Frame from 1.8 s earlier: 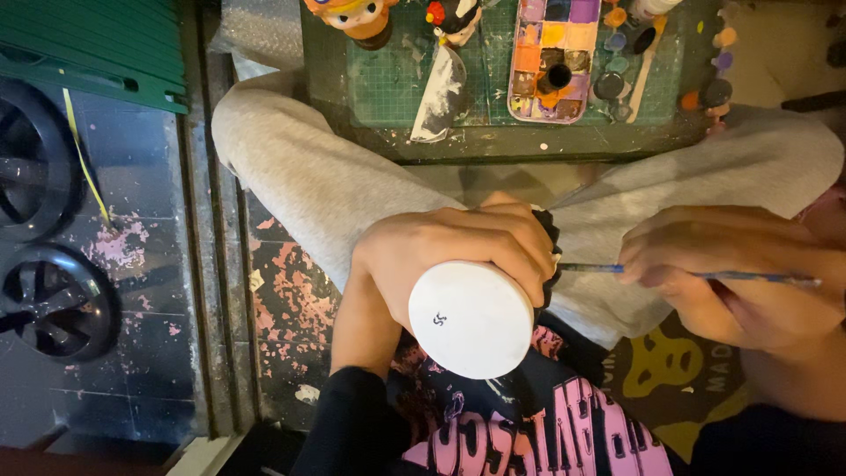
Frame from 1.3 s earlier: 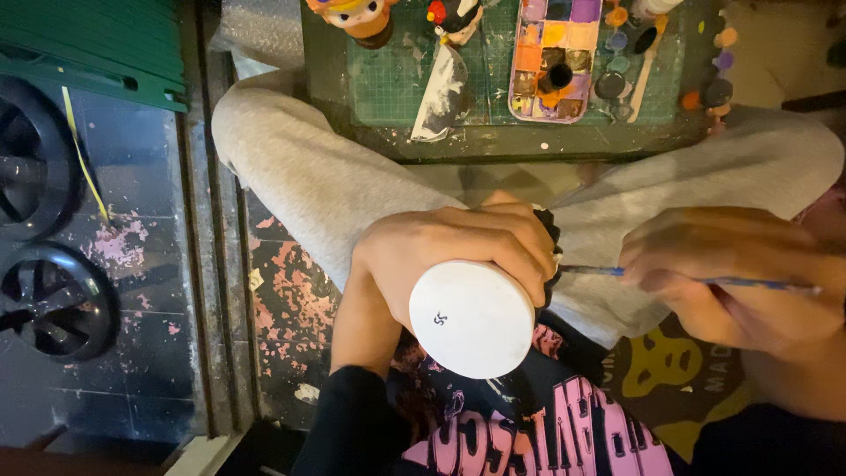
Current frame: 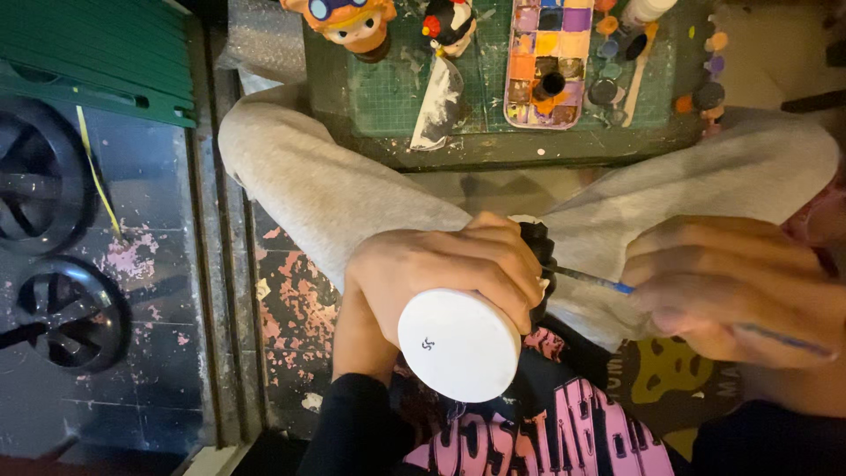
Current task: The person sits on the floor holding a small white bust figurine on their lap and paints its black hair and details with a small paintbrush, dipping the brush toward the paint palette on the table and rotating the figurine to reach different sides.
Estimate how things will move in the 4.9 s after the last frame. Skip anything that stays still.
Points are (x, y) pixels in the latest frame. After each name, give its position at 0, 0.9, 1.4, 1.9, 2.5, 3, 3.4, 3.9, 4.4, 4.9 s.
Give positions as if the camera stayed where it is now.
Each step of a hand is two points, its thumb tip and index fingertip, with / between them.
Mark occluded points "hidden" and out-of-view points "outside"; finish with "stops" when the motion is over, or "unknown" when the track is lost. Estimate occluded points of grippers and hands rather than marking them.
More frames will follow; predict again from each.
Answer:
white bust figurine with black hair: (478, 307) (474, 296) (473, 304) (462, 304) (458, 305) (493, 251) (514, 248) (541, 211) (563, 184) (534, 199)
thin blue paintbrush: (674, 307) (655, 276) (671, 261) (648, 218) (637, 210) (716, 223) (648, 331) (652, 291) (666, 275) (635, 282)
left hand: (477, 351)/(515, 327) (458, 353)/(513, 318) (446, 352)/(506, 321) (481, 298)/(492, 321) (486, 305)/(489, 320) (505, 319)/(493, 329) (527, 312)/(535, 341) (579, 283)/(601, 305) (553, 267)/(571, 290) (542, 238)/(556, 203)
right hand: (636, 316)/(629, 299) (620, 292)/(619, 272) (652, 279)/(646, 263) (636, 222)/(629, 215) (621, 200)/(616, 204) (754, 234)/(734, 225) (659, 397)/(642, 356) (684, 370)/(660, 308) (670, 359)/(666, 298) (644, 348)/(635, 293)

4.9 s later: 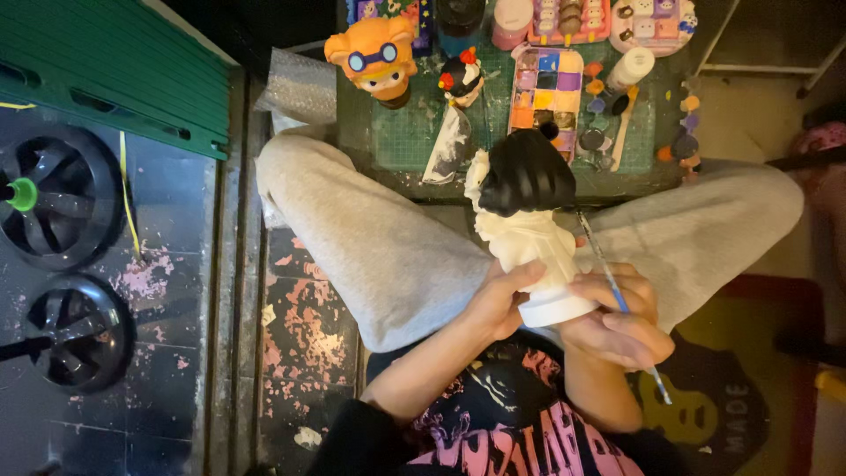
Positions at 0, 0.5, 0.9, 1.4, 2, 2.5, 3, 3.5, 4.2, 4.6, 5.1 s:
white bust figurine with black hair: (531, 227) (517, 225) (517, 213) (521, 228) (502, 235) (497, 232) (502, 218) (494, 210) (495, 208) (496, 203) (487, 197)
thin blue paintbrush: (621, 301) (691, 289) (651, 300) (629, 287) (575, 393) (545, 431) (623, 311) (598, 292) (606, 287) (605, 283) (594, 276)
left hand: (539, 266)/(552, 235) (544, 274)/(533, 232) (527, 261)/(463, 195) (538, 269)/(486, 197) (521, 277)/(475, 208) (516, 282)/(463, 214) (525, 266)/(464, 211) (512, 254)/(452, 216) (506, 254)/(452, 222) (502, 251)/(451, 218) (499, 239)/(445, 214)
right hand: (631, 363)/(622, 313) (777, 347)/(729, 300) (690, 326)/(676, 308) (660, 311)/(643, 287) (683, 450)/(698, 395) (717, 426)/(719, 374) (647, 324)/(637, 305) (604, 312)/(609, 290) (618, 295)/(616, 283) (628, 290)/(614, 282) (620, 286)/(606, 274)

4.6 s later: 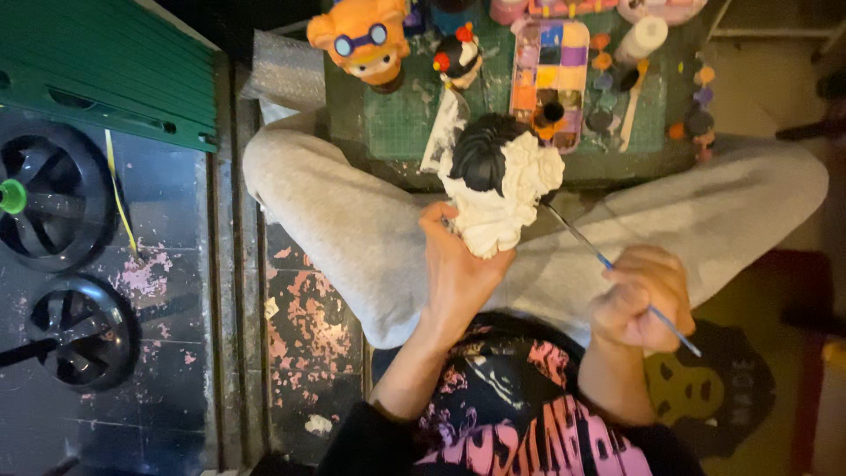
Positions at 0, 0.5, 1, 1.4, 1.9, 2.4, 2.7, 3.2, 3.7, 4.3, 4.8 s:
white bust figurine with black hair: (500, 192) (489, 185) (490, 186) (499, 207) (506, 222) (513, 233) (519, 237) (487, 196) (462, 183) (448, 175) (451, 176)
thin blue paintbrush: (617, 275) (606, 268) (601, 259) (653, 310) (637, 340) (638, 338) (623, 338) hidden hidden hidden (714, 128)
left hand: (507, 241)/(452, 209) (504, 229)/(446, 206) (500, 232)/(442, 206) (520, 259)/(459, 221) (528, 280)/(467, 234) (519, 289)/(483, 235) (522, 290)/(499, 230) (525, 245)/(447, 222) (497, 228)/(418, 217) (481, 219)/(411, 212) (488, 219)/(416, 209)
right hand: (643, 283)/(627, 273) (634, 279)/(618, 265) (619, 274)/(606, 257) (693, 353)/(683, 309) (646, 372)/(638, 333) (631, 375)/(631, 327) (627, 364)/(628, 334) (619, 271)/(621, 252) (616, 211)/(623, 191) (650, 154)/(651, 167) (709, 155)/(717, 152)

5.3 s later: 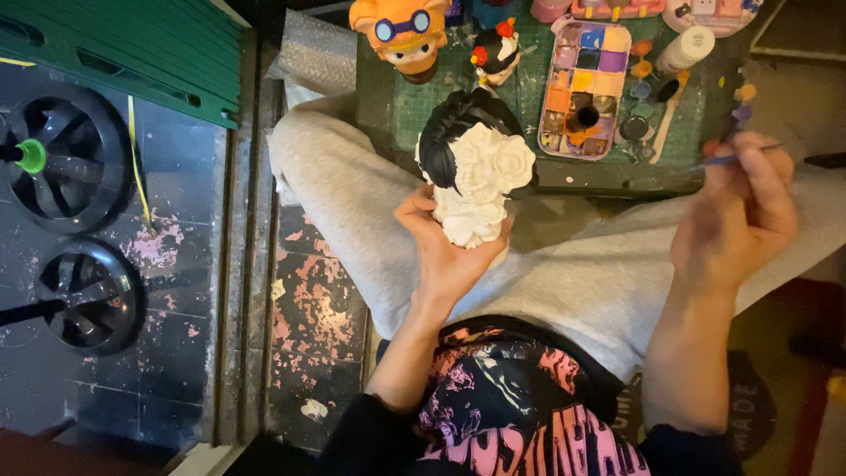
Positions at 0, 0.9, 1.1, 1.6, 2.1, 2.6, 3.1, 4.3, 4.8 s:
white bust figurine with black hair: (473, 176) (504, 187) (505, 187) (504, 185) (504, 186) (505, 187) (508, 189) (518, 196) (526, 204)
thin blue paintbrush: (714, 161) (650, 306) (641, 297) (629, 276) (634, 277) (617, 282) (647, 276) (641, 313) (646, 307)
left hand: (507, 221)/(436, 202) (528, 236)/(454, 212) (525, 240)/(457, 214) (521, 239)/(457, 211) (521, 243)/(454, 211) (518, 242)/(454, 210) (518, 243)/(453, 212) (525, 258)/(462, 219) (534, 259)/(470, 220)
right hand: (711, 181)/(742, 158) (640, 340)/(676, 324) (641, 313)/(672, 316) (630, 283)/(650, 295) (631, 271)/(657, 282) (615, 284)/(631, 291) (654, 274)/(671, 286) (650, 336)/(660, 336) (644, 346)/(662, 332)

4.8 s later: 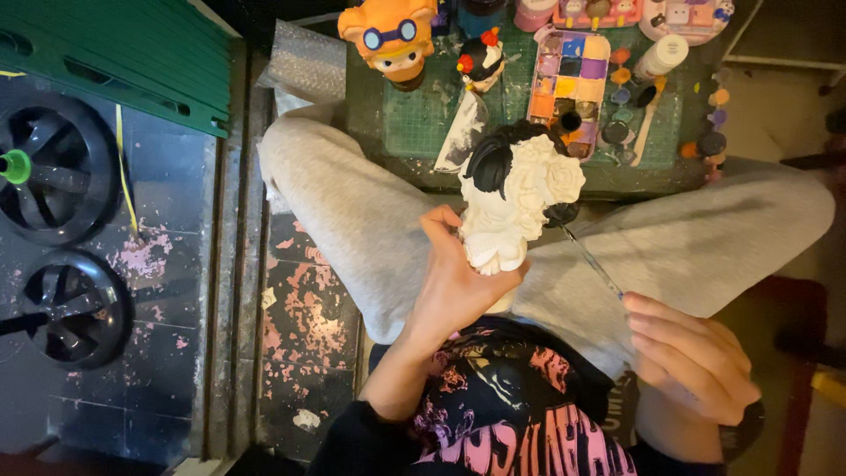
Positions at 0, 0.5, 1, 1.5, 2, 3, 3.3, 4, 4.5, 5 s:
white bust figurine with black hair: (513, 206) (514, 207) (510, 214) (466, 181) (462, 174) (493, 188) stops
thin blue paintbrush: (631, 304) (631, 306) (708, 323) (701, 241) (695, 171) (615, 294) (618, 297) (606, 288) stops
left hand: (522, 259)/(459, 223) (524, 263)/(462, 222) (522, 267)/(464, 220) (502, 230)/(421, 220) (497, 224)/(416, 209) (519, 219)/(443, 210) (516, 223)/(442, 214) stops
right hand: (630, 342)/(646, 327) (642, 336)/(655, 328) (730, 364)/(761, 334) (634, 234)/(630, 218) (725, 170)/(749, 132) (581, 251)/(580, 247) (578, 252)/(572, 250) (578, 254)/(570, 249) (569, 251)/(569, 245) (568, 252)/(566, 250)

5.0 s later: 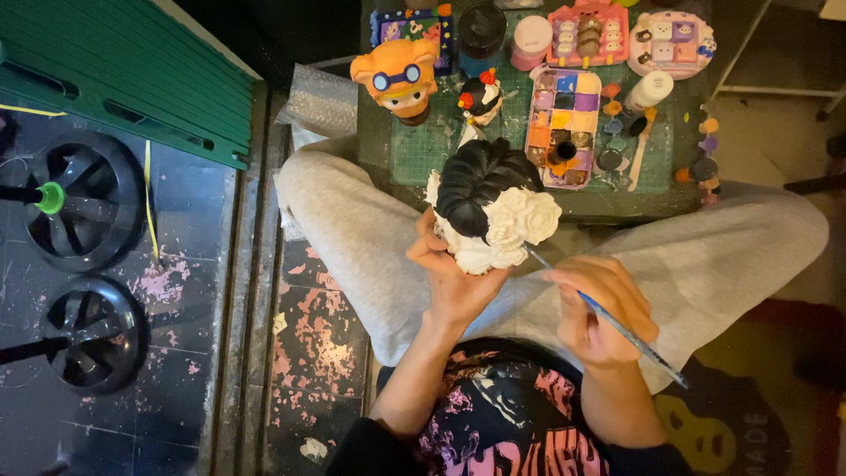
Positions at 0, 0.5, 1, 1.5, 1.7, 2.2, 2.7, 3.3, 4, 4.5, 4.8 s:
white bust figurine with black hair: (492, 212) (481, 234) (479, 225) (487, 221) (490, 222) (497, 224) (530, 273) (502, 236) stops
thin blue paintbrush: (601, 311) (654, 353) (662, 323) (606, 332) (593, 337) (593, 337) (734, 349) (706, 360) (668, 302) (658, 297) (630, 317)
left hand: (517, 251)/(448, 236) (522, 265)/(456, 245) (516, 262)/(465, 236) (524, 270)/(461, 242) (526, 272)/(465, 242) (531, 276)/(467, 243) (565, 331)/(496, 282) (530, 284)/(467, 250) stops
right hand: (566, 272)/(564, 270) (616, 336)/(602, 313) (634, 322)/(618, 308) (565, 305)/(569, 291) (551, 299)/(551, 286) (565, 304)/(563, 292) (734, 373)/(730, 335) (685, 359)/(687, 332) (656, 283)/(634, 270) (639, 274)/(625, 266) (598, 286)/(590, 276)

